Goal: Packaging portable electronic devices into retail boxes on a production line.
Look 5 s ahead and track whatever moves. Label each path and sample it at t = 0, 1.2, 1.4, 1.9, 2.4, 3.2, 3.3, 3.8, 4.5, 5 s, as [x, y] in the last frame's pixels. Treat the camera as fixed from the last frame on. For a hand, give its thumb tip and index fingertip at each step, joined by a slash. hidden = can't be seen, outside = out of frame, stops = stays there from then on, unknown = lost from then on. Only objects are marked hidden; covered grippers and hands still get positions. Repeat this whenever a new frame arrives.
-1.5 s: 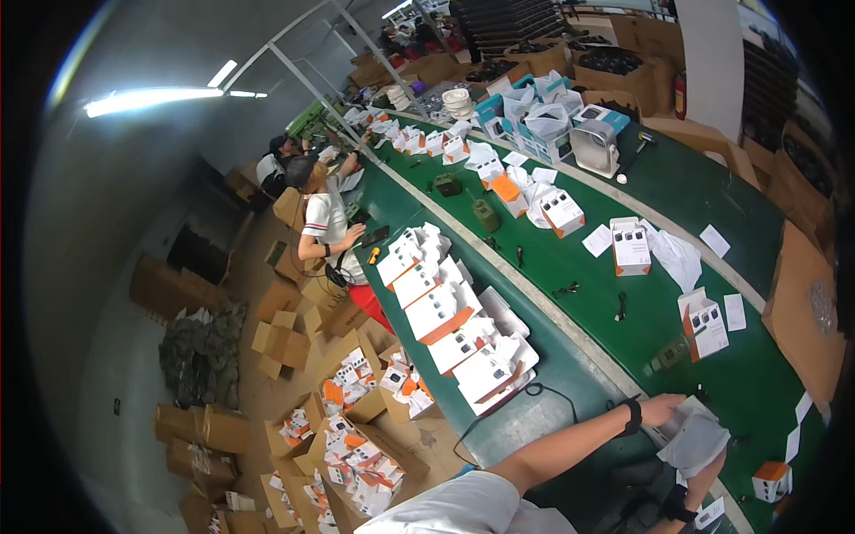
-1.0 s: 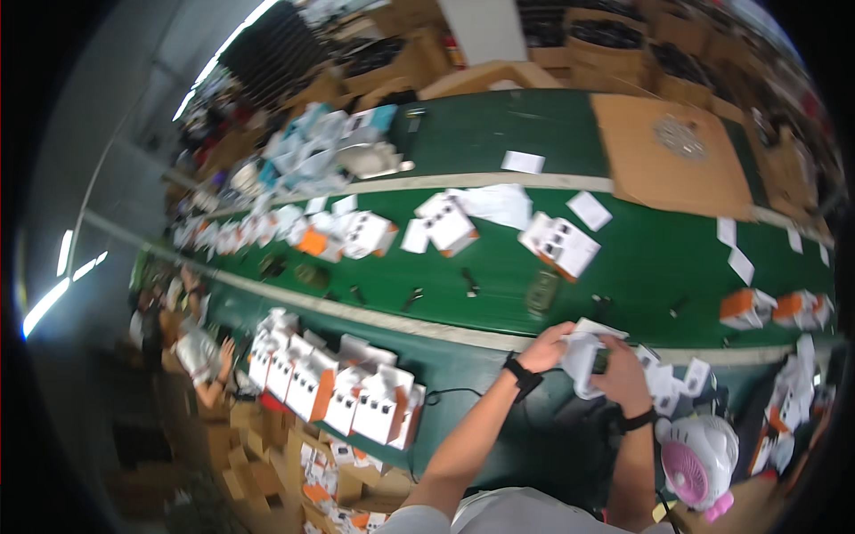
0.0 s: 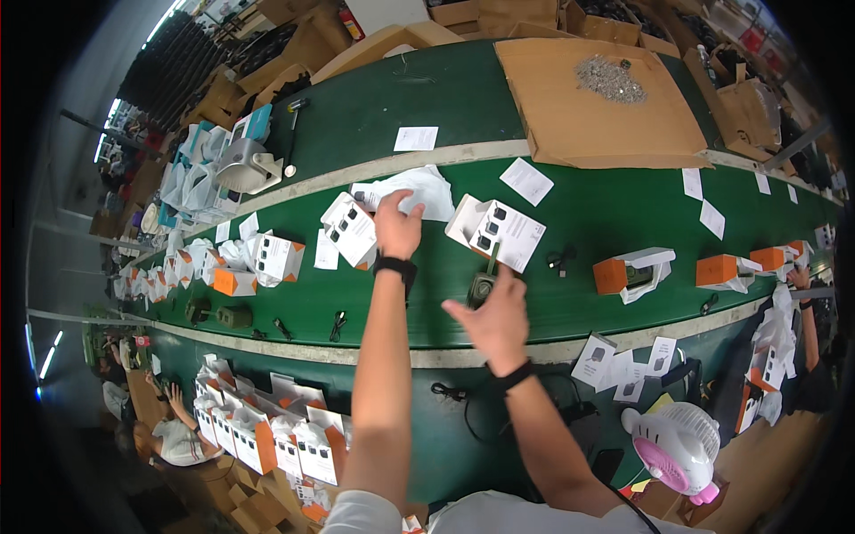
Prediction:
white and orange retail box: [498, 232] [498, 232] [498, 232] [498, 232] [528, 247] [512, 306] [537, 297] [602, 273] stops
olive green portable device: [482, 290] [499, 445] [487, 439] hidden hidden hidden hidden hidden hidden hidden
white protective bag: [414, 192] [440, 460] [448, 437] [552, 359] [580, 348] [502, 323] [539, 307] [615, 279] stops
white protective bag: [265, 257] [265, 257] [265, 257] [265, 257] [265, 257] [265, 257] [265, 257] [263, 258] [385, 346] [340, 418]
white and orange retail box: [279, 258] [279, 258] [279, 258] [279, 258] [279, 258] [279, 258] [279, 258] [283, 259] [359, 254] [359, 254]
white paper leaflet: hidden hidden hidden hidden hidden hidden hidden hidden [376, 325] [396, 324]
left hand: [420, 206]/[410, 195] [434, 518]/[440, 511] [468, 525]/[467, 523] [534, 440]/[534, 443] [511, 289]/[507, 276] [487, 334]/[488, 310] [515, 310]/[506, 292] [268, 281]/[256, 275] [327, 415]/[323, 409] [293, 446]/[287, 443]
right hand: [456, 304]/[507, 268] outside/[540, 514] [492, 511]/[506, 487] [552, 374]/[562, 345] [581, 369]/[614, 335] [514, 329]/[515, 296] [534, 344]/[539, 318] [536, 315]/[534, 305] [342, 377]/[332, 368] [294, 404]/[291, 392]

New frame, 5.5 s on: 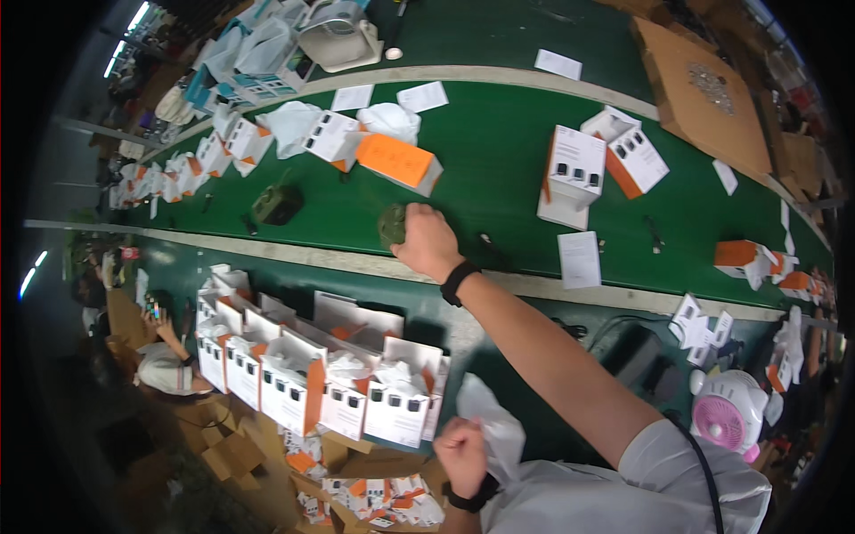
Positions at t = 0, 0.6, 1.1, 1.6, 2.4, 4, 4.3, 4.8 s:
white and orange retail box: [629, 154] [629, 154] [629, 154] [638, 162] [709, 239] [735, 249] stops
olive green portable device: [395, 226] [647, 429] hidden hidden hidden hidden hidden hidden
white protective bag: [490, 421] [663, 497] [781, 356] [772, 270] [721, 247] [747, 265] [747, 265] hidden
white and orange retail box: [573, 174] [573, 174] [573, 174] [573, 174] [573, 174] [630, 403] [443, 398] [321, 380]
left hand: [478, 422]/[479, 438] [612, 404]/[620, 416] [746, 388]/[749, 384] [641, 152]/[623, 135] [675, 267]/[681, 244] [613, 421]/[632, 405] outside/[339, 532] [306, 404]/[317, 397]
right hand: [400, 246]/[413, 214] [634, 463]/[670, 412] [715, 366]/[741, 326] [761, 293]/[753, 265] [717, 258]/[723, 227] [665, 409]/[677, 346] [483, 451]/[471, 406] [412, 254]/[447, 222]

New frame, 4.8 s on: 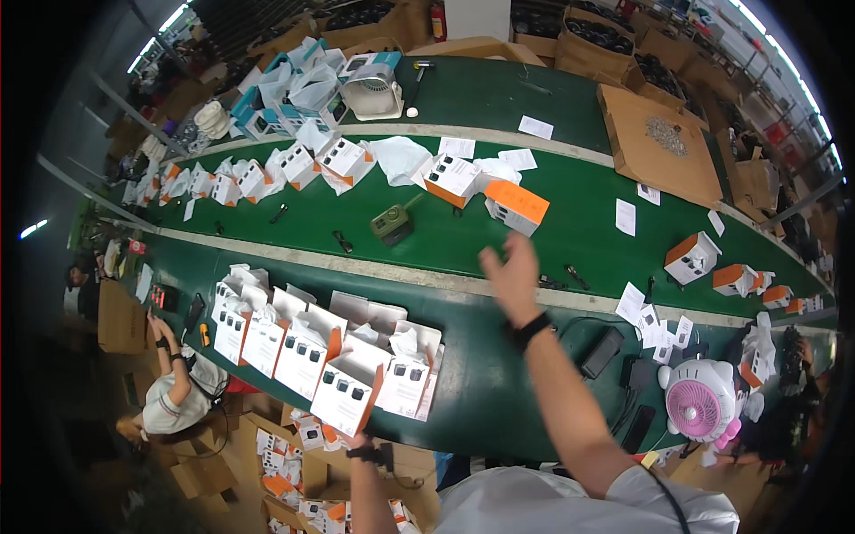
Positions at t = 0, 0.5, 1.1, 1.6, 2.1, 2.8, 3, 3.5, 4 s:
white and orange retail box: [347, 391] [361, 400] [358, 397] [344, 375] [336, 365] stops
white and orange retail box: [516, 207] [531, 237] [404, 383] [401, 360] [392, 354] stops
white protective bag: [496, 174] [537, 192] [553, 212] [553, 212] [565, 214] [476, 325] [473, 347] [473, 354] [576, 399]
olive green portable device: [391, 224] [391, 224] [391, 224] [391, 224] [391, 224] [391, 224] [391, 224] [576, 291] [619, 384]
left hand: [335, 410]/[342, 407] [351, 397]/[361, 392] [338, 421]/[347, 407] [335, 404]/[338, 388] [440, 438]/[442, 426] [465, 348]/[465, 335] [447, 373]/[451, 353] [475, 354]/[468, 360] [574, 343]/[579, 356]
right hand: [484, 258]/[507, 239] [533, 252]/[548, 250] [425, 396]/[437, 363] [413, 380]/[427, 347] [559, 228]/[576, 217] [496, 321]/[493, 321] [459, 241]/[444, 216] [590, 305]/[580, 287] [602, 403]/[627, 366]

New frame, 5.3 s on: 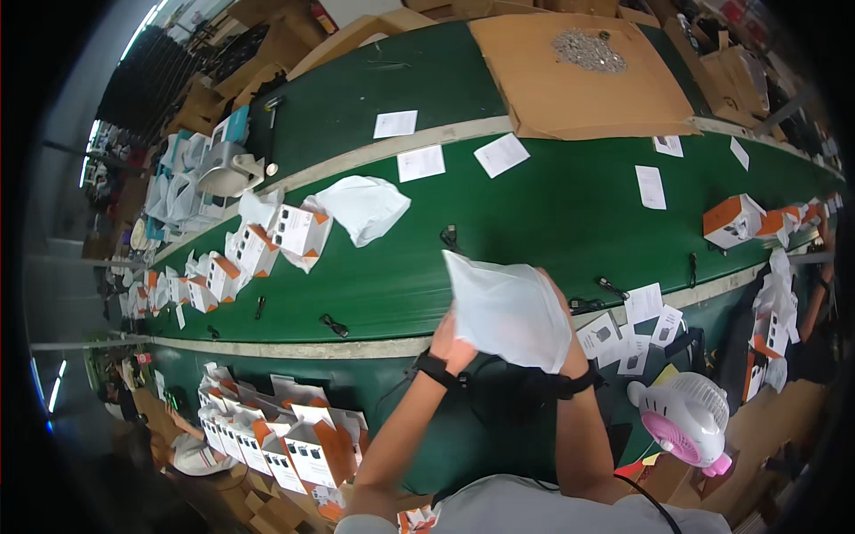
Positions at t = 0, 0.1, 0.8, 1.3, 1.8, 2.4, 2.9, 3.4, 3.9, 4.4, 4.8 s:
white protective bag: [508, 312] [508, 316] [589, 261] [608, 267] [608, 267] [608, 267] [608, 267] [608, 267] [608, 267] hidden hidden
olive green portable device: hidden hidden [598, 249] [618, 242] hidden hidden hidden hidden hidden hidden hidden
white and orange retail box: [472, 318] [485, 323] [580, 253] [683, 242] stops
white protective bag: [363, 207] [363, 207] [363, 207] [363, 207] [420, 175] [406, 240] [351, 206] [433, 234] [437, 294] [435, 263] [480, 202]
white and orange retail box: [302, 230] [302, 230] [302, 230] [302, 230] [302, 230] [302, 230] [374, 211] [414, 291] [439, 324] [466, 286] [466, 286]
left hand: [482, 323]/[480, 298] [495, 326]/[487, 296] [577, 275]/[574, 250] [414, 388]/[387, 378] [424, 386]/[396, 376] [422, 392]/[393, 382] [424, 394]/[394, 383] [420, 394]/[390, 383] [416, 391]/[386, 379] [425, 388]/[395, 377] [417, 393]/[389, 381]
right hand: [511, 326]/[525, 272] [518, 325]/[534, 276] [564, 354]/[564, 337] [504, 234]/[520, 220] [411, 212]/[422, 192] [415, 249]/[400, 242] [335, 234]/[339, 216] [388, 253]/[411, 267] [425, 304]/[432, 303] [448, 305]/[443, 287] [497, 219]/[504, 179]

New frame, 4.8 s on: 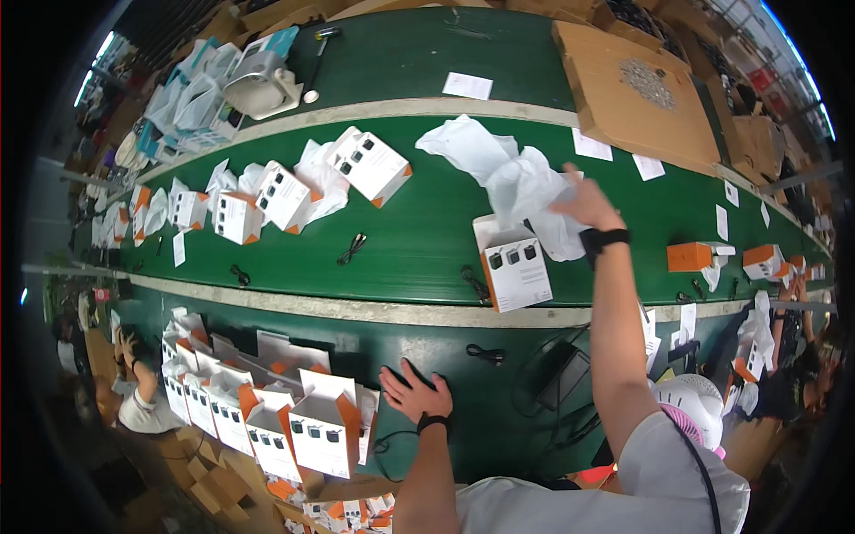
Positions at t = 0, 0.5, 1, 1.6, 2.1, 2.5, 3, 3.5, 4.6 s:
white protective bag: [532, 187] [587, 154] [514, 165] [548, 212] [541, 218] hidden hidden hidden hidden
white and orange retail box: [514, 266] [514, 266] [504, 268] [508, 277] [524, 274] [530, 271] [535, 263] [545, 275] [368, 410]
white protective bag: [564, 235] [593, 217] [528, 221] [538, 246] [554, 236] hidden hidden hidden hidden
white protective bag: [464, 146] [464, 146] [464, 146] [464, 146] [540, 181] [518, 238] [524, 226] [566, 237] [370, 374]
left hand: [433, 377]/[402, 362] [517, 340]/[461, 301] [524, 303]/[505, 260] [526, 288]/[506, 256] [539, 288]/[522, 251] [515, 271]/[476, 229] [452, 343]/[412, 327] [455, 350]/[417, 335] [326, 455]/[332, 464]
right hand: [557, 206]/[568, 170] [600, 190]/[605, 154] [517, 211]/[513, 199] [528, 241]/[521, 224] [561, 201]/[560, 196] [526, 254]/[534, 262] [524, 232]/[527, 234] [553, 267]/[561, 260] [395, 402]/[416, 370]

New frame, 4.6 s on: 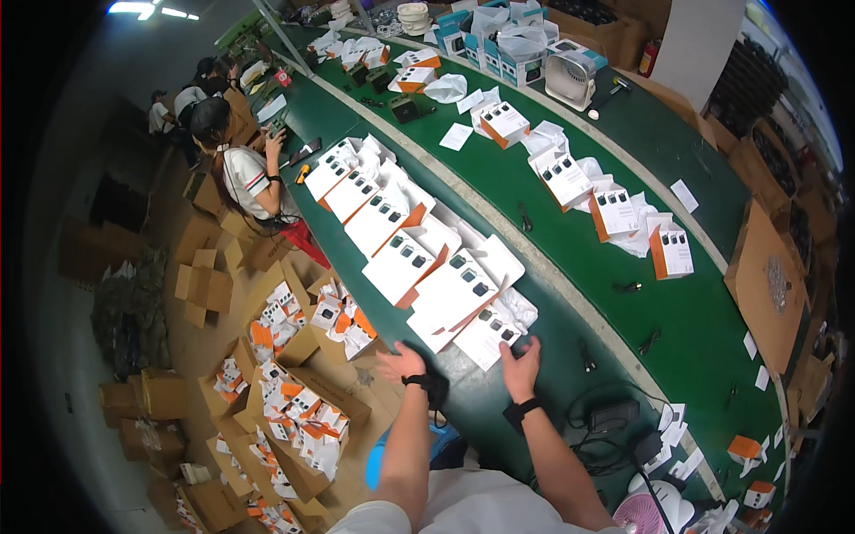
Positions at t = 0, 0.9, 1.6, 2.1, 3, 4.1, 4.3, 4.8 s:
white protective bag: [517, 310] [499, 304] stops
white and orange retail box: [671, 250] [686, 256] [664, 308] [664, 308] [664, 308] [647, 373] [652, 380] outside
white protective bag: [640, 224] [640, 224] [640, 224] [668, 198] [572, 184] [662, 331] [638, 350] [549, 457]
white protective bag: [592, 174] [592, 174] [592, 174] [592, 174] [592, 189] [682, 339] [662, 354] [559, 508]
left hand: [395, 341]/[383, 353] [389, 349]/[397, 368] [627, 342]/[619, 320] [591, 246]/[593, 214] [577, 277]/[538, 233] [625, 374]/[628, 332] [627, 376]/[645, 334] [537, 484]/[561, 455]
right hand: [506, 345]/[537, 337] [677, 268]/[704, 257] [661, 254]/[678, 237] [679, 206]/[683, 183] [586, 193]/[585, 183] [669, 356]/[674, 344] [650, 362]/[649, 355] [558, 513]/[586, 481]

